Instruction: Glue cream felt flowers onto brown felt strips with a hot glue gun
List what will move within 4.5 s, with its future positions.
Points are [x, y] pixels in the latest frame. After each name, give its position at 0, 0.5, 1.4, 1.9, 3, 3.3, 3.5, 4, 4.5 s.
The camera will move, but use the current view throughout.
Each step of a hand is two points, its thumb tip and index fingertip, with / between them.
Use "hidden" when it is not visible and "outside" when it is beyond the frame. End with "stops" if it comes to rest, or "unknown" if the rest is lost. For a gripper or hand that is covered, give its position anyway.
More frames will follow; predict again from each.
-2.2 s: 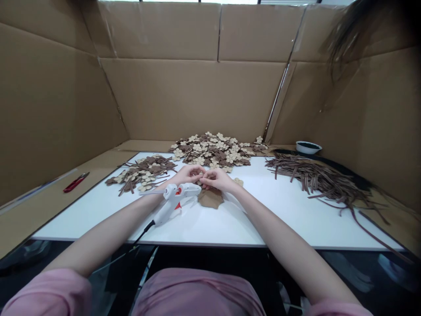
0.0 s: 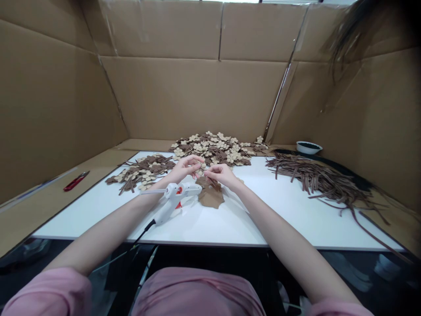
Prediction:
right hand: [204, 173]/[208, 180] [203, 174]/[208, 181] [204, 173]/[208, 181] [204, 173]/[208, 181] [202, 176]/[206, 184] [202, 175]/[207, 185] [203, 174]/[206, 174] [204, 174]/[209, 166] [204, 173]/[209, 167]

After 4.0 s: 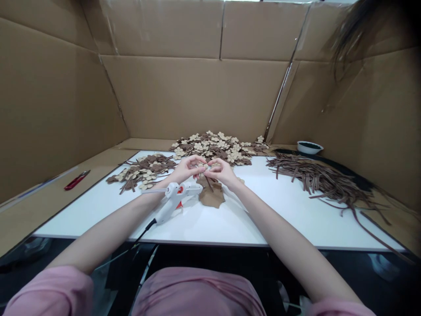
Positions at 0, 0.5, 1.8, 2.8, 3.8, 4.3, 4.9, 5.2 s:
white hot glue gun: [178, 194] [178, 194] [178, 194] [177, 193] [171, 189] [177, 189] [165, 186] [166, 185]
brown felt strip with cream flower: [207, 172] [207, 170] [209, 173] [210, 171] [208, 173] [216, 181] [212, 175] [209, 172]
left hand: [208, 170]/[206, 164] [206, 169]/[204, 162] [194, 163]/[194, 160] [183, 208]/[176, 206] [179, 203]/[177, 205] [185, 203]/[181, 205] [179, 203]/[177, 201] [181, 200]/[180, 197]
right hand: [204, 174]/[209, 166] [205, 173]/[209, 166] [204, 174]/[210, 173] [205, 171]/[211, 169] [206, 172]/[210, 171] [219, 189]/[216, 187] [210, 182]/[212, 181] [209, 178]/[211, 175]

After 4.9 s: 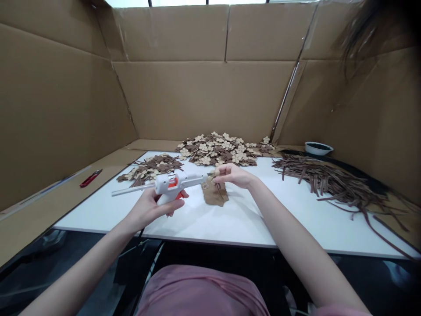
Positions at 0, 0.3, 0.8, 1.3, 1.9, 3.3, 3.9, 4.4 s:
white hot glue gun: [172, 185] [172, 184] [173, 185] [173, 185] [173, 185] [174, 192] [188, 193] [186, 194]
left hand: [184, 201]/[183, 199] [186, 198]/[185, 196] [187, 198]/[186, 195] [188, 198]/[184, 198] [188, 197]/[181, 200] [181, 206]/[179, 206] [195, 207]/[191, 203] unknown

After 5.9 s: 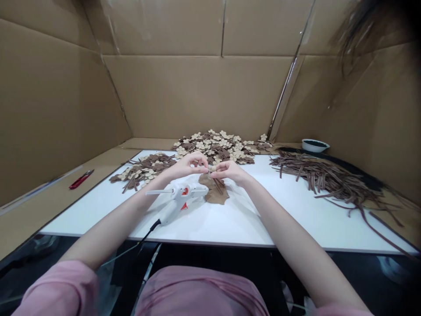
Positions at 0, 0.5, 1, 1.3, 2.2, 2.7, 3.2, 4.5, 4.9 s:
right hand: [211, 177]/[215, 176] [211, 178]/[214, 169] [210, 179]/[214, 169] [210, 179]/[214, 169] [210, 182]/[212, 172] [209, 183]/[212, 173] [209, 183]/[210, 172] [207, 179]/[209, 168] [207, 180]/[208, 168]

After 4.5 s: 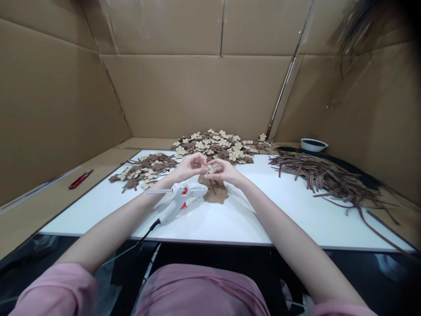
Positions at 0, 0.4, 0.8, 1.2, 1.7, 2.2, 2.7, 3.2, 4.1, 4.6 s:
left hand: [210, 170]/[205, 165] [212, 172]/[206, 168] [212, 172]/[206, 168] [212, 173]/[206, 168] [212, 173]/[207, 167] [210, 173]/[205, 167] [209, 173]/[203, 170] [209, 172]/[209, 170] [206, 173]/[204, 172] [208, 179]/[207, 177]
right hand: [206, 179]/[208, 167] [207, 180]/[208, 168] [207, 180]/[208, 167] [207, 180]/[209, 167] [206, 180]/[209, 166] [205, 180]/[208, 165] [205, 180]/[208, 165] [207, 180]/[209, 165] [213, 172]/[218, 161] [212, 171]/[217, 161]

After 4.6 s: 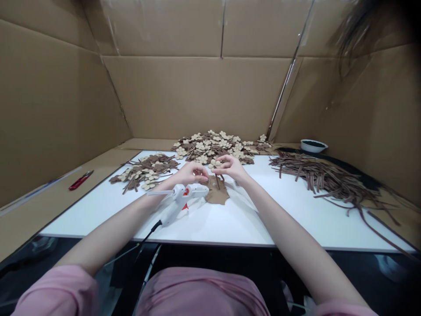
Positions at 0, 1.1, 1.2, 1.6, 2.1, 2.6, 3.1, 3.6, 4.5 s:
left hand: [209, 180]/[208, 178] [209, 172]/[206, 162] [208, 172]/[208, 163] [207, 174]/[208, 174] [206, 178]/[206, 170] [209, 170]/[211, 161] [212, 171]/[212, 163] [214, 171]/[213, 163] [210, 171]/[215, 159]

